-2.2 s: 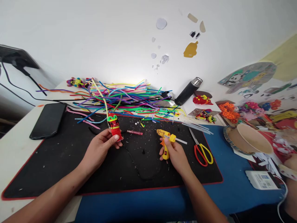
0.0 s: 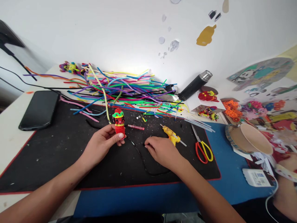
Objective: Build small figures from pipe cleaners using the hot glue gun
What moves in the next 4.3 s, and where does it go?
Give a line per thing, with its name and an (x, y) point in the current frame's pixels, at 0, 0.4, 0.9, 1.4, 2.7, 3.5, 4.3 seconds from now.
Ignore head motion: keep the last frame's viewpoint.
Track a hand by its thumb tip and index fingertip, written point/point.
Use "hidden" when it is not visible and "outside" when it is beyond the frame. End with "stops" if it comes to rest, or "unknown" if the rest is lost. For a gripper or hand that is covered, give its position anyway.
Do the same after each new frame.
red and green pipe cleaner figure: (119, 123) (119, 124) (118, 123) (120, 125) (123, 128) stops
small black pipe cleaner piece: (145, 145) (143, 145) (156, 124) (131, 136) (126, 133) stops
left hand: (125, 133)/(123, 134) (126, 134)/(123, 134) (125, 132)/(123, 133) (127, 134)/(125, 134) (130, 140)/(126, 138) stops
right hand: (147, 146)/(146, 146) (146, 146)/(144, 147) (158, 124)/(158, 125) (131, 135)/(133, 138) (126, 134)/(129, 138) stops

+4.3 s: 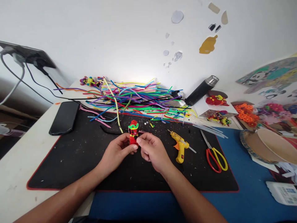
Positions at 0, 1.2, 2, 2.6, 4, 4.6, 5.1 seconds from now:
red and green pipe cleaner figure: (134, 133) (135, 134) (135, 134) (135, 135) (134, 130) (145, 142) (143, 142)
left hand: (139, 145)/(136, 143) (140, 146)/(138, 142) (139, 147)/(137, 142) (140, 148)/(138, 143) (137, 137)/(137, 140) (144, 148)/(145, 153) (145, 148)/(146, 152)
right hand: (137, 138)/(139, 143) (137, 137)/(141, 144) (136, 137)/(140, 145) (136, 138)/(141, 145) (146, 126)/(144, 131) (151, 131)/(150, 140) (149, 132)/(149, 140)

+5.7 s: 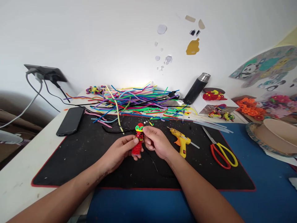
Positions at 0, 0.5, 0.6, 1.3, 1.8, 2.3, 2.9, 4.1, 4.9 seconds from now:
left hand: (141, 139)/(142, 145) (141, 140)/(141, 146) (141, 140)/(142, 146) (142, 140)/(143, 147) (142, 140)/(142, 146) (140, 139)/(142, 146) (141, 140)/(142, 146) (145, 144)/(143, 149) (144, 143)/(143, 147)

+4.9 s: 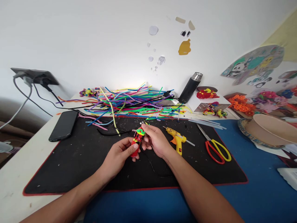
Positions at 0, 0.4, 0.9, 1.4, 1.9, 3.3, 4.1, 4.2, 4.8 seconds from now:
red and green pipe cleaner figure: (138, 139) (138, 139) (138, 139) (138, 139) (138, 139) (138, 138) (138, 139) (138, 139) (133, 135)
left hand: (140, 144)/(140, 148) (140, 144)/(139, 148) (139, 143)/(139, 144) (139, 144)/(131, 137) (139, 143)/(133, 141) (138, 143)/(133, 142) (139, 143)/(133, 142) (139, 143)/(133, 142) (134, 138)/(128, 137)

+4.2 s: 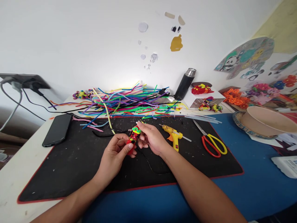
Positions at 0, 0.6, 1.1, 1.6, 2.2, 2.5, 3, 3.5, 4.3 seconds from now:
red and green pipe cleaner figure: (133, 138) (128, 134) (125, 132) stops
left hand: (134, 142)/(129, 141) (129, 138)/(123, 137) (127, 136)/(121, 135) (127, 135)/(120, 135) (129, 137)/(123, 135) (131, 138)/(123, 134) stops
right hand: (137, 122)/(138, 132) (135, 125)/(136, 134) (127, 135)/(130, 137) (127, 136)/(130, 137) (127, 135)/(131, 137) (127, 135)/(131, 136) (128, 133)/(131, 137) (127, 134)/(131, 137) (126, 136)/(130, 136)

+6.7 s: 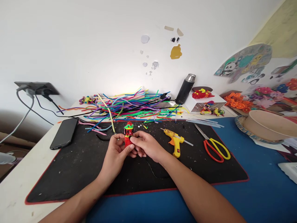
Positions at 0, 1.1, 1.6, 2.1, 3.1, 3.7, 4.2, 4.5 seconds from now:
left hand: (135, 143)/(125, 138) (136, 144)/(125, 139) (135, 143)/(125, 139) (133, 142)/(125, 137) (135, 142)/(129, 140) stops

